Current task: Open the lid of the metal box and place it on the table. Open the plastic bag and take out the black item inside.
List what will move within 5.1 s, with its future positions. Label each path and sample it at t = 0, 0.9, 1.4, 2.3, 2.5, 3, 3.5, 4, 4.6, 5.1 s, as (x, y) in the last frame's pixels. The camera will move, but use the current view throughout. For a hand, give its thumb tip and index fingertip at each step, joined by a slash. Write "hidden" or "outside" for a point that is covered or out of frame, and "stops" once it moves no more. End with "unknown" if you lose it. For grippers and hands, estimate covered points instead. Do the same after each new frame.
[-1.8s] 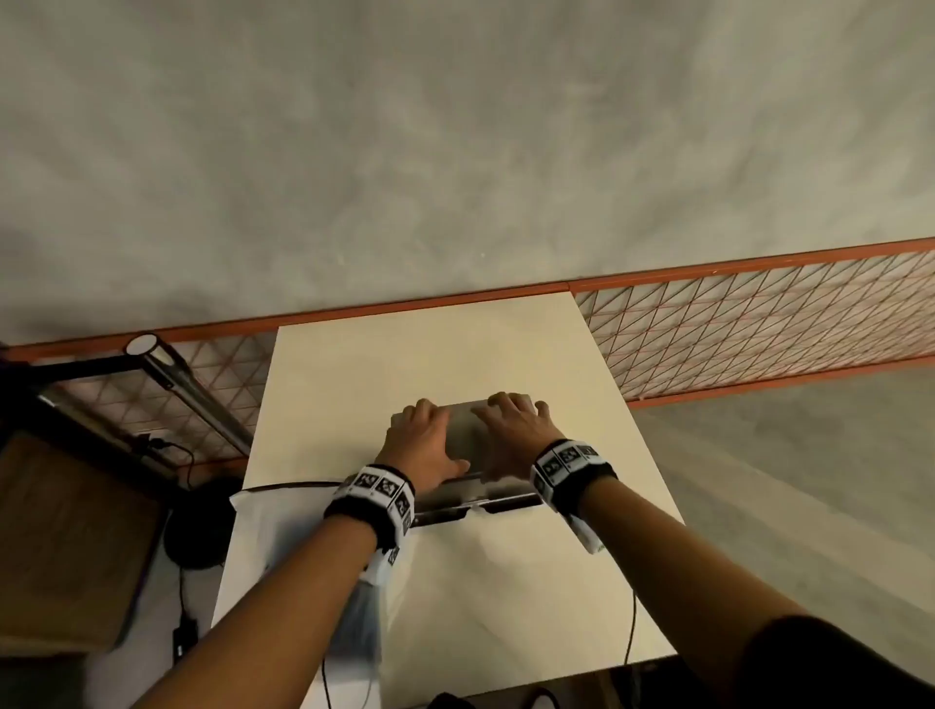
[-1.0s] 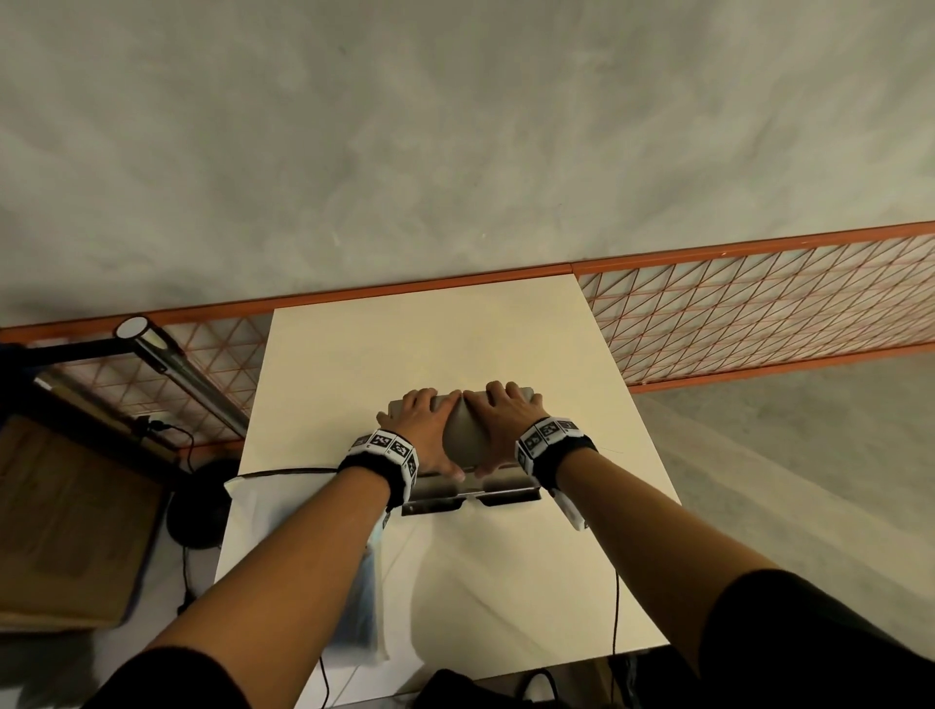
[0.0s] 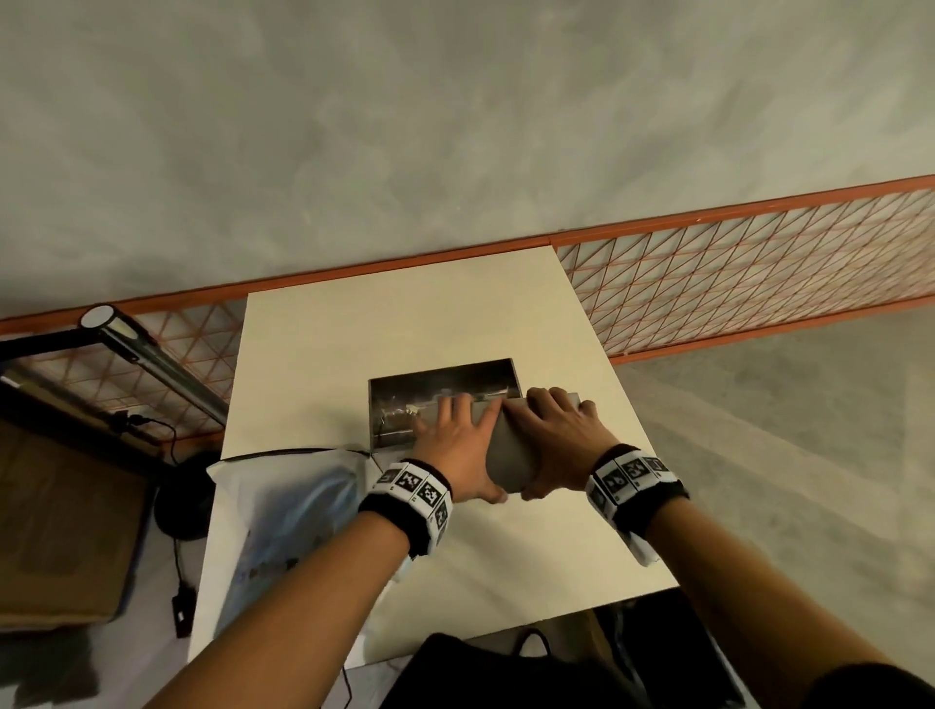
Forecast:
curved metal lid: (505, 443) (610, 556) (606, 544) stops
translucent plastic zip bag: (289, 538) (289, 538) (289, 538) (289, 538) (289, 538) (289, 538) (300, 542) (299, 543) (316, 520) (407, 473)
left hand: (506, 500)/(493, 399) (599, 612)/(588, 517) (598, 597)/(588, 506) (597, 597)/(586, 504) (597, 594)/(587, 505) (446, 526)/(446, 517) (289, 534)/(262, 519) (298, 547)/(251, 546) (329, 547)/(297, 528) (405, 528)/(378, 480)
right hand: (524, 501)/(506, 402) (635, 620)/(599, 510) (634, 601)/(600, 498) (634, 599)/(599, 498) (634, 597)/(599, 498) (479, 540)/(484, 528) (348, 552)/(368, 548) (326, 555)/(353, 540) (339, 568)/(345, 507) (425, 508)/(428, 483)

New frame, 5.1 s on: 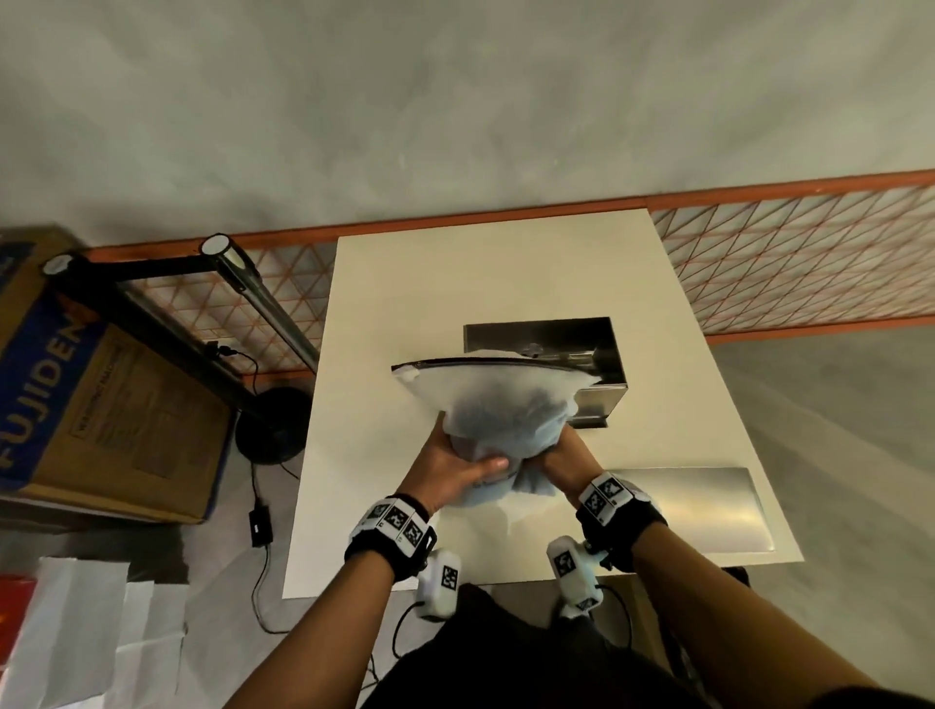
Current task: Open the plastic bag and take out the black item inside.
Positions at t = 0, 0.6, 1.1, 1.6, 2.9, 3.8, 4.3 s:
translucent plastic zip bag: (498, 418) (531, 427) (540, 424) (552, 418) (569, 420) (560, 423) (548, 422)
left hand: (503, 466)/(477, 419) (540, 438)/(532, 423) (502, 398)/(501, 402) (549, 359)/(544, 317) (584, 357)/(584, 356) (552, 359)/(553, 356) (531, 359)/(531, 356)
right hand: (519, 451)/(520, 428) (557, 448)/(553, 424) (606, 386)/(602, 390) (635, 355)/(627, 360) (674, 369)/(667, 375) (624, 361)/(619, 364) (574, 359)/(570, 361)

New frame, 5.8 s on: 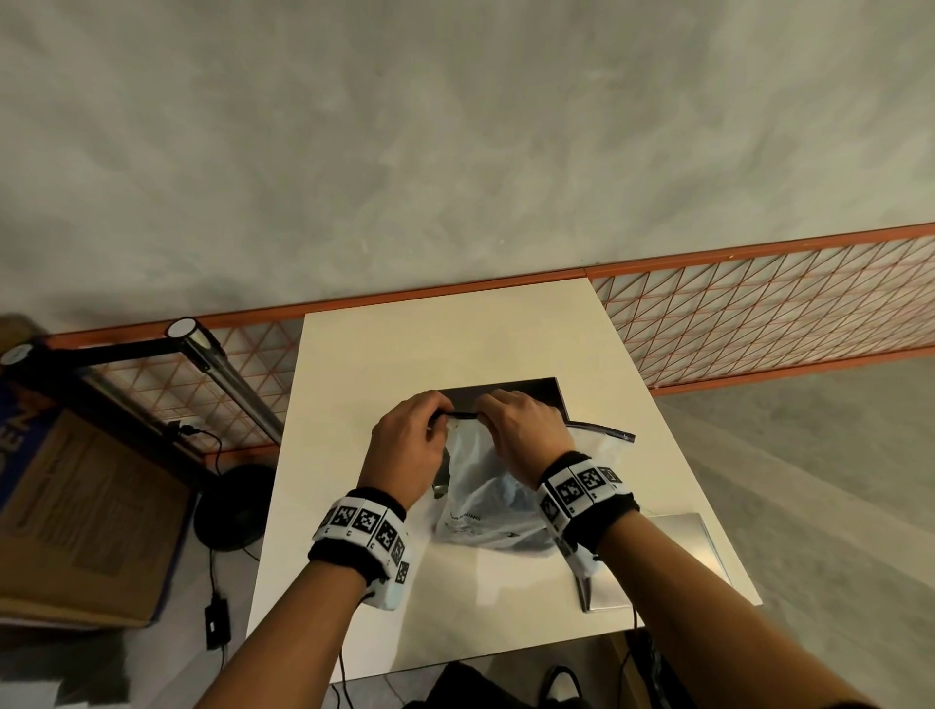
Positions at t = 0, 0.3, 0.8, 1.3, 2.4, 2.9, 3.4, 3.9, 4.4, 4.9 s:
translucent plastic zip bag: (501, 484) (501, 484) (501, 482) (487, 477) (499, 498) (503, 532) (502, 539) (506, 522) (496, 501) (503, 506)
bundle of black straws: hidden hidden hidden hidden (500, 461) (504, 507) (502, 515) (511, 486) (498, 462) (504, 468)
left hand: (441, 420)/(449, 413) (441, 422)/(456, 414) (447, 420)/(459, 412) (404, 416)/(431, 410) (435, 486)/(458, 439) (472, 463)/(480, 490) (478, 477)/(478, 497) (492, 497)/(484, 530) (484, 520)/(495, 475) (473, 535)/(481, 492)
right hand: (482, 415)/(482, 413) (486, 415)/(486, 415) (477, 421)/(471, 414) (545, 405)/(555, 416) (548, 466)/(544, 461) (526, 447)/(518, 481) (526, 467)/(526, 478) (549, 459)/(543, 477) (527, 452)/(539, 469) (560, 509)/(557, 492)

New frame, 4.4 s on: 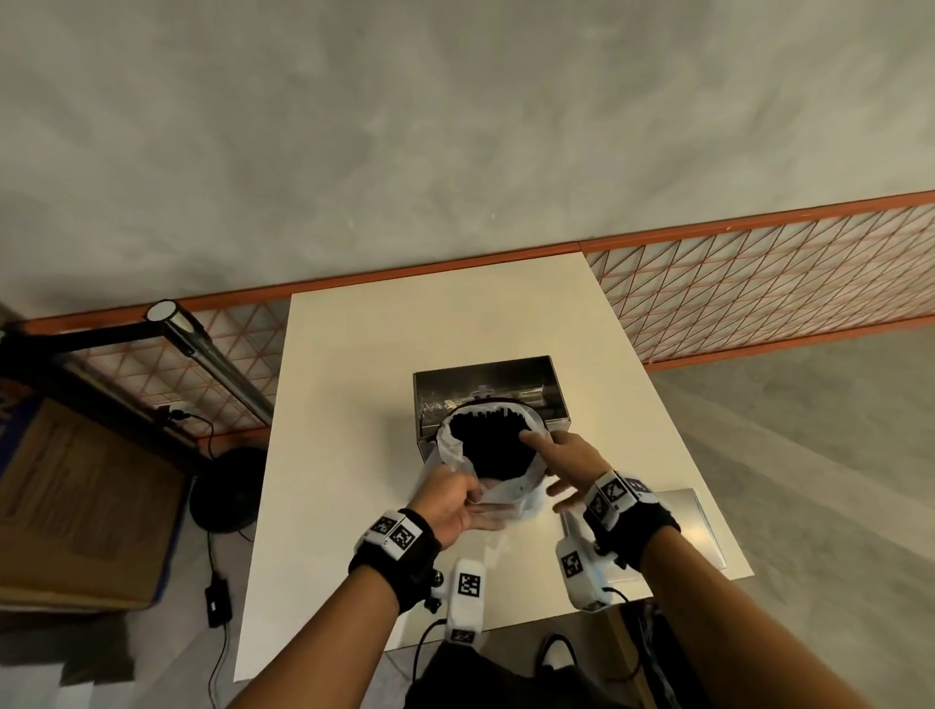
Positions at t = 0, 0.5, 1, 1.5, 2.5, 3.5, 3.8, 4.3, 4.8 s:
translucent plastic zip bag: (489, 482) (497, 487) (506, 488) (507, 502) (490, 489) (486, 509) (487, 492) (489, 503) (481, 516)
bundle of black straws: (491, 443) (497, 449) (502, 449) (509, 481) (492, 448) (491, 462) (491, 451) (493, 461) (482, 473)
left hand: (478, 502)/(488, 456) (467, 516)/(475, 473) (469, 443)/(464, 424) (469, 449)/(488, 461) (447, 517)/(465, 466) (476, 547)/(455, 505) (492, 505)/(478, 482) (491, 530)/(474, 492) (464, 536)/(451, 518)
right hand: (520, 433)/(533, 449) (555, 489)/(551, 472) (528, 429)/(531, 414) (548, 436)/(538, 450) (547, 493)/(534, 466) (534, 524)/(523, 458) (508, 510)/(519, 462) (515, 523)/(525, 452) (505, 510)/(518, 470)

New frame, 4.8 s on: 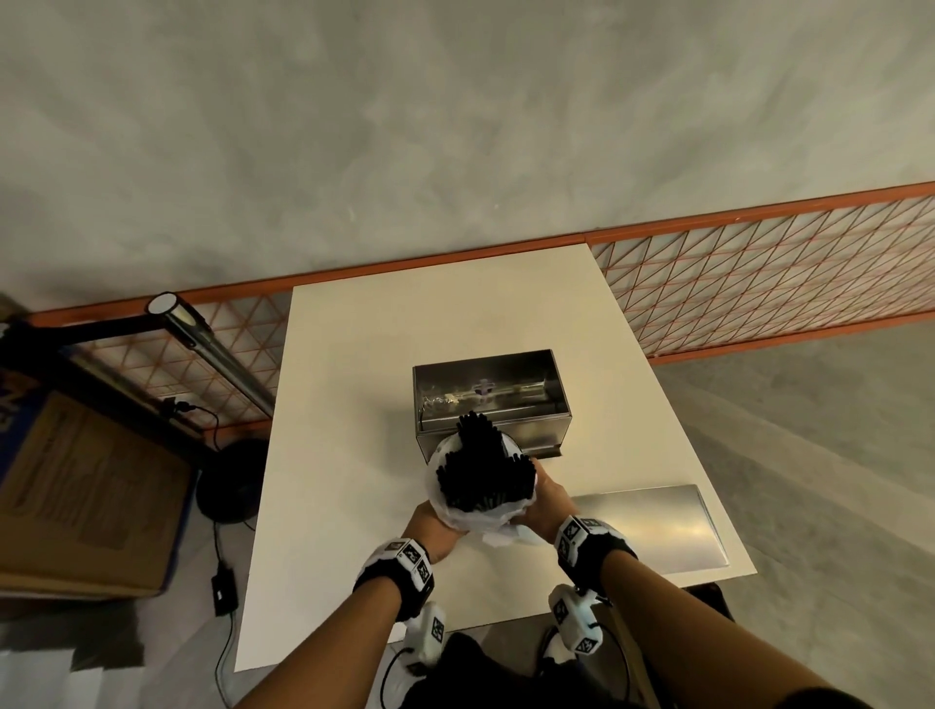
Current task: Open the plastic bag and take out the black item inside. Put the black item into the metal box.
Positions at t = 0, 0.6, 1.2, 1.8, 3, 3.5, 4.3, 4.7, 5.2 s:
translucent plastic zip bag: (481, 510) (489, 514) (511, 472) (544, 370) (529, 383) (524, 381) (494, 366) (491, 358) (507, 373)
bundle of black straws: (482, 468) (491, 467) (479, 407) (493, 346) (473, 400) (469, 403) stops
left hand: (463, 530)/(451, 512) (489, 529)/(455, 428) (496, 468)/(489, 436) (510, 398)/(484, 364) (461, 370)/(468, 390) (459, 379)/(460, 403) (459, 365)/(469, 380) (458, 365)/(467, 379) (456, 373)/(463, 394)
right hand: (505, 505)/(519, 465) (510, 505)/(517, 457) (509, 466)/(509, 419) (527, 399)/(523, 303) (548, 375)/(550, 337) (535, 378)/(577, 315) (499, 332)/(509, 317) (506, 305)/(500, 295) (505, 352)/(523, 320)

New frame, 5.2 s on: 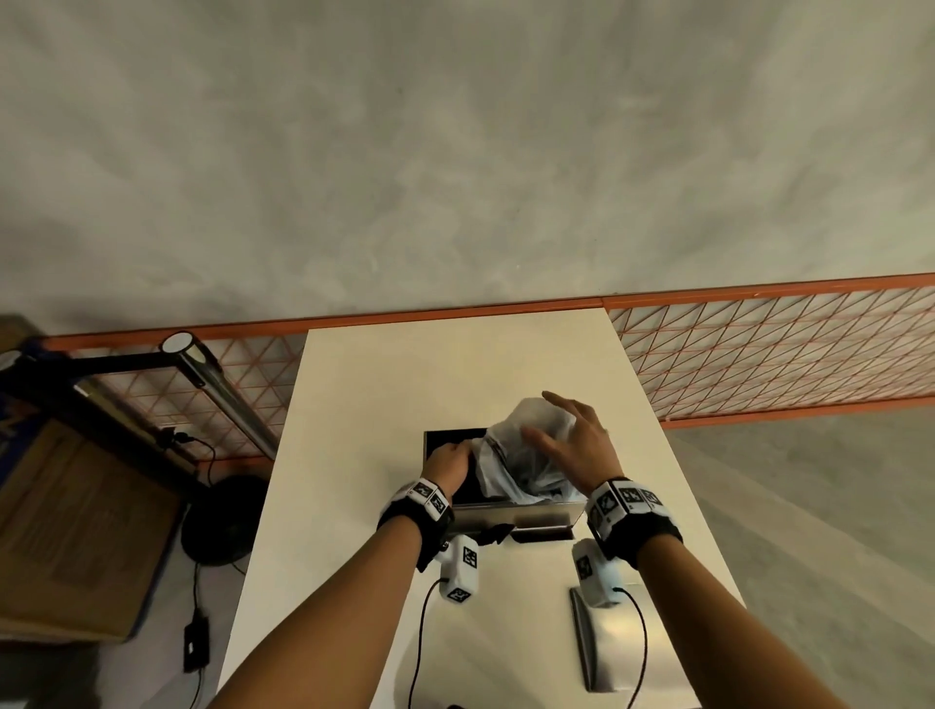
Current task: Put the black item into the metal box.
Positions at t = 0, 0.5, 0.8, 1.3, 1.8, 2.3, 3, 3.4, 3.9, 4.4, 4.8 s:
translucent plastic zip bag: (524, 452) (523, 456) (509, 454) (523, 448) (526, 445) (513, 435) (509, 441) (517, 432) (507, 453) (530, 418) (525, 437)
left hand: (469, 441)/(474, 461) (484, 434)/(479, 459) (476, 440)/(473, 458) (481, 435)/(489, 448) (477, 435)/(487, 452) (466, 438)/(477, 454) (514, 490)/(483, 439) (510, 498)/(487, 439) (514, 492)/(498, 451) (509, 494)/(488, 442) (481, 464)/(474, 442)
right hand: (524, 430)/(544, 396) (529, 448)/(563, 421) (503, 460)/(538, 419) (533, 461)/(556, 416) (536, 431)/(558, 417) (534, 397)/(529, 381) (539, 426)/(534, 412) (531, 393)/(530, 414) (510, 450)/(511, 425) (561, 388)/(547, 386) (523, 475)/(539, 436)

